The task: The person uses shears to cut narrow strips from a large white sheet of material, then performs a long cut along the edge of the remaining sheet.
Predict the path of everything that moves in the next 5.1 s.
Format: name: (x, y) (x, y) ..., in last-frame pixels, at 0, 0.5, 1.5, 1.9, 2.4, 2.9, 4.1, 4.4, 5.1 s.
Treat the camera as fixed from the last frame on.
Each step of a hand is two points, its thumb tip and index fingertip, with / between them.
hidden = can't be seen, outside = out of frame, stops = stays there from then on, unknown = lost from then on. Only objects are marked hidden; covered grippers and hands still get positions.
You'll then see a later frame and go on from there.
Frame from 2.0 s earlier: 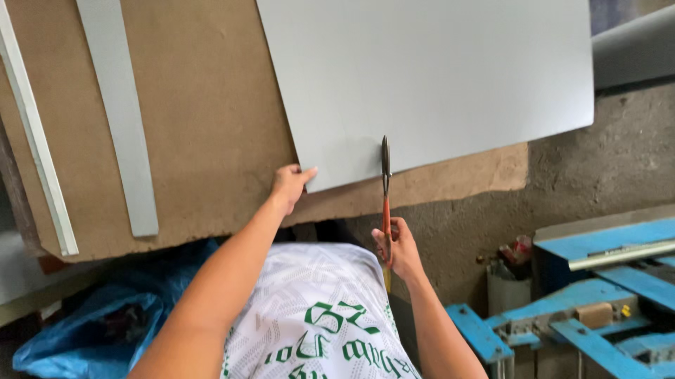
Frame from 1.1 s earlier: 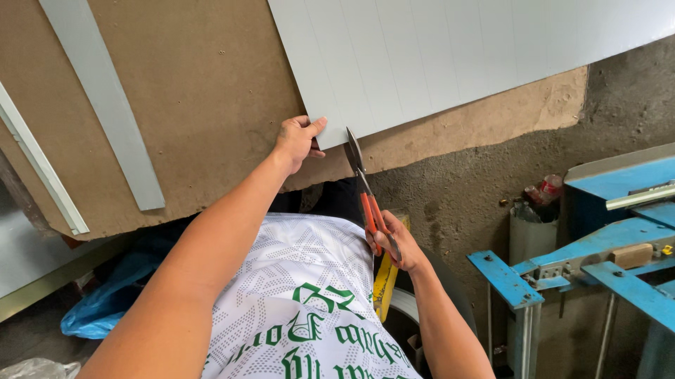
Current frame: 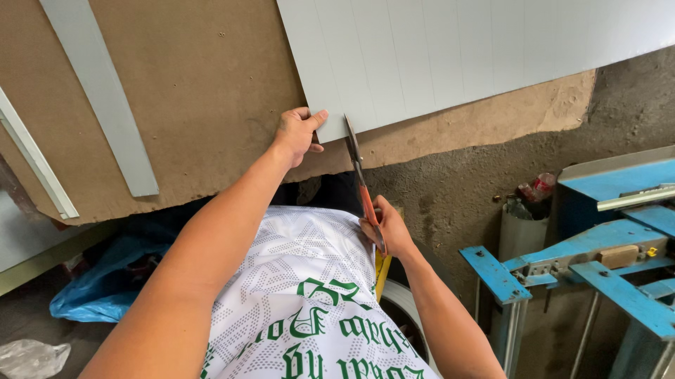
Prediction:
orange-handled shears: (361, 181) (357, 167) (349, 154) (347, 154) (343, 138) (341, 139) (332, 117) (331, 117) (329, 109)
large white sheet: (466, 37) (464, 35) (462, 30) (462, 26) (463, 17) (457, 15) (450, 9) (449, 5) (454, 2)
left hand: (325, 110)/(326, 120) (324, 112)/(324, 122) (318, 111)/(320, 121) (318, 112)/(319, 121) (317, 112)/(320, 121) (315, 112)/(319, 122) (311, 122)/(317, 132) (309, 123)/(316, 133) (312, 130)/(319, 140)
right hand: (360, 222)/(369, 216) (354, 211)/(365, 205) (345, 198)/(355, 192) (344, 197)/(355, 192) (336, 182)/(351, 177) (336, 183)/(349, 177) (324, 161)/(343, 155) (331, 167)/(340, 160) (329, 157)/(339, 147)

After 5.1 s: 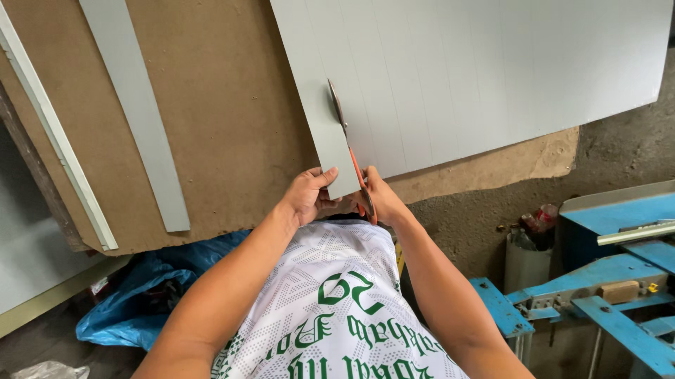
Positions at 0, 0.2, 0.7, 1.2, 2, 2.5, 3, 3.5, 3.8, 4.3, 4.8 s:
orange-handled shears: (349, 147) (348, 148) (345, 134) (345, 134) (343, 127) (343, 126) (339, 115) (334, 98) (336, 98) (330, 78) (328, 69)
large white sheet: (464, 61) (464, 60) (464, 61) (467, 56) (466, 60) (467, 58) (469, 55) (466, 49) (470, 45) (467, 35) (476, 30)
left hand: (334, 168)/(340, 177) (333, 168)/(339, 177) (334, 172)/(342, 181) (333, 172)/(340, 181) (335, 179)/(342, 189) (337, 184)/(343, 194) (332, 179)/(338, 189) (333, 181)/(341, 193) (332, 180)/(338, 191) (335, 185)/(340, 197) (339, 196)/(345, 208)
right hand: (349, 192)/(357, 181) (349, 193)/(354, 181) (350, 175)/(357, 168) (345, 177)/(351, 166) (342, 168)/(349, 159) (343, 166)/(353, 156) (338, 154)/(346, 148) (334, 138)/(347, 127) (335, 134)/(345, 131) (332, 118)/(345, 109) (332, 108)/(346, 98)

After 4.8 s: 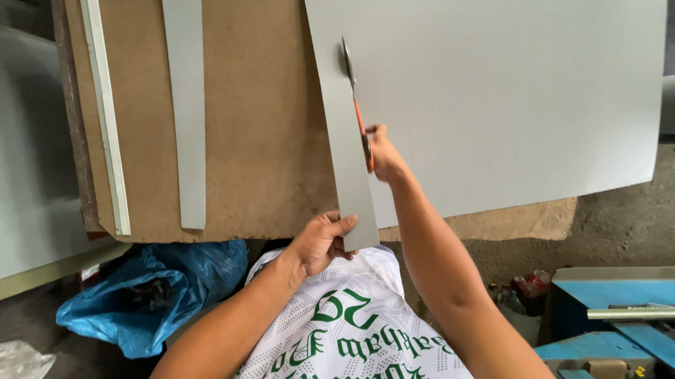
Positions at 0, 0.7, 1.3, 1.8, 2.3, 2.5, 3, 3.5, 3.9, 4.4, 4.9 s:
orange-handled shears: (355, 101) (353, 87) (350, 74) (343, 60) (339, 40) (337, 40) (339, 51) (337, 35) (334, 20) (326, 28) (333, 154)
large white sheet: (494, 93) (498, 82) (504, 66) (502, 68) (503, 61) (502, 60) (503, 69) (507, 70) (507, 71) (518, 93) (518, 93)
left hand: (352, 214)/(356, 226) (353, 221)/(358, 233) (349, 219)/(355, 232) (343, 225)/(349, 239) (343, 231)/(350, 246) (342, 232)/(350, 246) (342, 239)/(349, 251) (347, 245)/(356, 256) (348, 258)/(359, 270) (340, 253)/(351, 266) (268, 241)/(265, 235)
right hand: (354, 135)/(366, 129) (351, 124)/(364, 119) (354, 110)/(358, 106) (347, 102)/(352, 94) (344, 82)/(351, 75) (343, 79)/(348, 75) (340, 84)/(350, 85) (343, 70)/(345, 69) (340, 58)/(344, 56) (330, 62)/(331, 62) (337, 191)/(345, 180)

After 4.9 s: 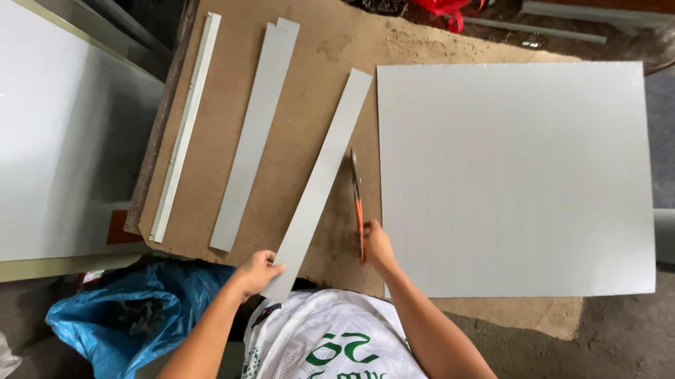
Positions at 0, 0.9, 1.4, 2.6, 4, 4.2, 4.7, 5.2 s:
orange-handled shears: (358, 202) (382, 221) (373, 225) (432, 219) (456, 262) (439, 273) (398, 292) (392, 270)
large white sheet: (514, 179) (514, 179) (514, 179) (496, 178) (490, 121) (473, 128) (494, 171) (498, 192)
narrow white strip: (321, 181) (289, 135) (290, 154) stops
left hand: (286, 267)/(283, 263) (282, 224)/(253, 215) (309, 224)/(287, 211) (394, 209)/(379, 201) (367, 185)/(369, 183) (359, 191)/(359, 190) (377, 199)/(370, 205) (381, 196)/(373, 209)
right hand: (356, 235)/(364, 227) (387, 255)/(397, 248) (375, 253)/(389, 248) (429, 252)/(434, 244) (439, 289)/(448, 285) (421, 295)/(427, 298) (393, 328)/(393, 327) (387, 309)/(383, 308)

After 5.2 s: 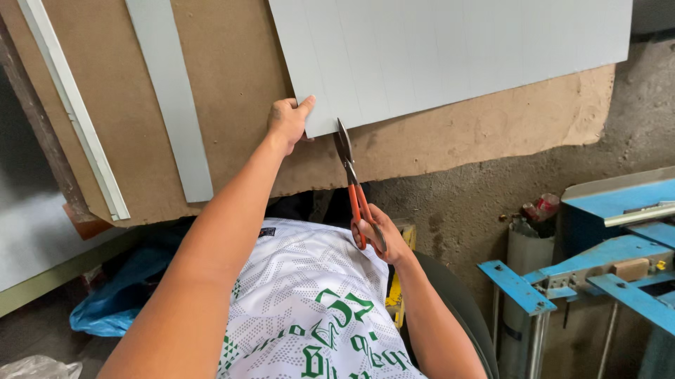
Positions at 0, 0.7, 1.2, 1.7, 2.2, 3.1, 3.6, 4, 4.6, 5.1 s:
orange-handled shears: (352, 179) (347, 177) (346, 178) (346, 181) (344, 167) (339, 147) (338, 146) (336, 133) (336, 134) (332, 123)
large white sheet: (448, 37) (445, 44) (445, 39) (444, 39) (440, 38) (439, 26) (436, 17) (433, 13) stops
left hand: (313, 97)/(311, 116) (312, 109)/(314, 117) (315, 116)/(316, 120) (315, 118)/(315, 125) (314, 118)/(315, 126) (313, 116)/(316, 122) (312, 113)/(315, 119) (312, 116)/(317, 122) stops
right hand: (357, 222)/(355, 220) (345, 215)/(352, 212) (348, 223)/(350, 212) (345, 220)/(355, 216) (341, 208)/(350, 203) (334, 187)/(349, 183) (337, 186)/(348, 180) (330, 171)/(346, 162) (333, 177)/(342, 162) (328, 160)/(346, 151)

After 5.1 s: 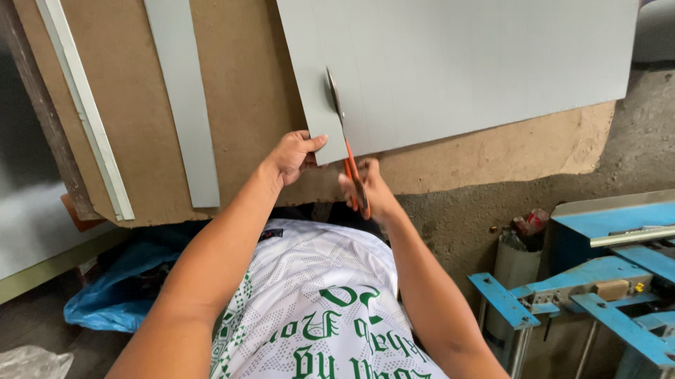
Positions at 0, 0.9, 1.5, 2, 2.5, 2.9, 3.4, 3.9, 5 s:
orange-handled shears: (345, 140) (344, 138) (339, 123) (335, 111) (336, 115) (331, 95) (331, 98) (326, 81) (328, 73)
large white sheet: (457, 51) (459, 45) (455, 45) (454, 46) (456, 43) (456, 35) (456, 27) (455, 30) (466, 21)
left hand: (324, 133)/(329, 139) (319, 132)/(326, 139) (322, 142)/(328, 148) (324, 151)/(330, 157) (320, 151)/(328, 156) (321, 154)/(330, 160) (318, 156)/(327, 163) (321, 161)/(327, 168) (322, 173)/(331, 180)
right hand: (339, 177)/(356, 167) (337, 179)/(349, 170) (336, 171)/(346, 159) (339, 153)/(350, 145) (335, 163)/(344, 150) (331, 139)/(345, 126) (335, 139)/(343, 130) (327, 126)/(337, 113) (326, 114)/(336, 108)

